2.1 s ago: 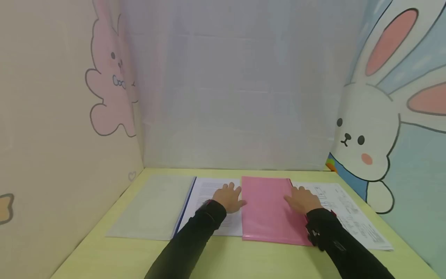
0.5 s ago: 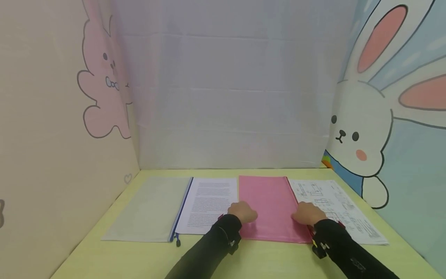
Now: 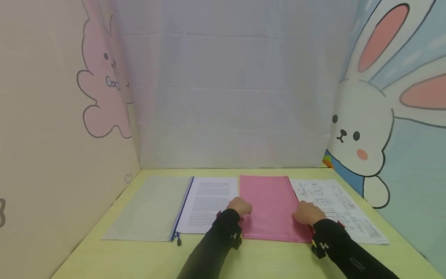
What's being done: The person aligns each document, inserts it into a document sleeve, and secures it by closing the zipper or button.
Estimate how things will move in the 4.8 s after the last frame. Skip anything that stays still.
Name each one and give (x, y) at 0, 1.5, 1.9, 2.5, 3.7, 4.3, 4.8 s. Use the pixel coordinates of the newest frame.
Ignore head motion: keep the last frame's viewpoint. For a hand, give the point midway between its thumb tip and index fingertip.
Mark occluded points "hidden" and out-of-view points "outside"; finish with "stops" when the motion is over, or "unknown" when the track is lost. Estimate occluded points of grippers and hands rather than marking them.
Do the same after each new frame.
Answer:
pink zipper document sleeve: (270, 207) (271, 208) (269, 208) (265, 204) (239, 204) (237, 206) (237, 210)
left hand: (246, 212) (248, 212) (243, 209) (246, 199) (211, 206) (205, 207) (206, 205)
right hand: (297, 216) (300, 211) (298, 209) (290, 208) (265, 225) (262, 242) (249, 252)

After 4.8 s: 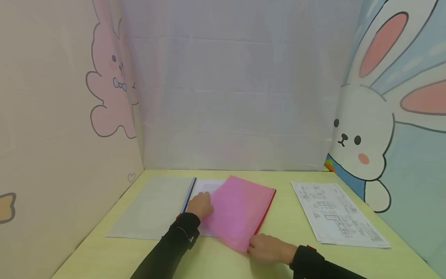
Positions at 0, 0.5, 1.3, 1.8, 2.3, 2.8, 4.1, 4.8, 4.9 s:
left hand: (208, 205) (229, 225) stops
right hand: (251, 252) (236, 255) (233, 258) (230, 255) (238, 253) (239, 253) (241, 250) stops

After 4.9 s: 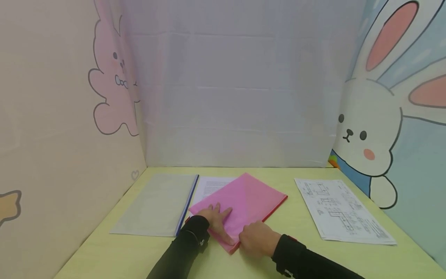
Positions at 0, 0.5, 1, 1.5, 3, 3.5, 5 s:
right hand: (245, 244) (247, 244) (247, 244) (250, 240) (252, 236) (253, 236) (257, 232)

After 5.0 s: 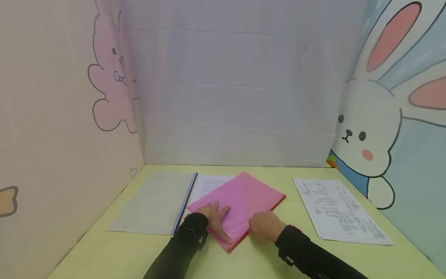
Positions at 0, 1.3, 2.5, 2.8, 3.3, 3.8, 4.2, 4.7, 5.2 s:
right hand: (254, 231) (256, 229) (259, 226) (259, 226) (261, 225) (262, 224) stops

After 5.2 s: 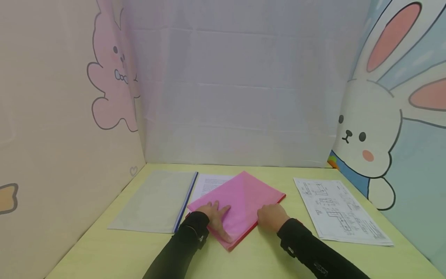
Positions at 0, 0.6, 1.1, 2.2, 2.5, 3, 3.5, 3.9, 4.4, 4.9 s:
right hand: (263, 220) (264, 220) (264, 220) (267, 218) (269, 216) (269, 216) (273, 213) (273, 213) (274, 217) (273, 224)

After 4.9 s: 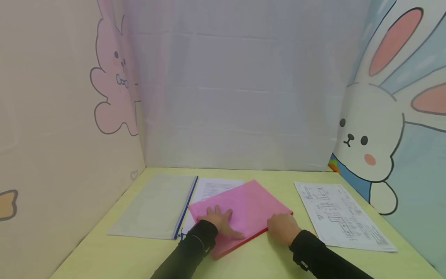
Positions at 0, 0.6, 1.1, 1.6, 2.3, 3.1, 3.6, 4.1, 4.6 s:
right hand: (274, 229) (276, 228) (279, 226) (281, 225) (284, 223) (288, 220) (290, 219) stops

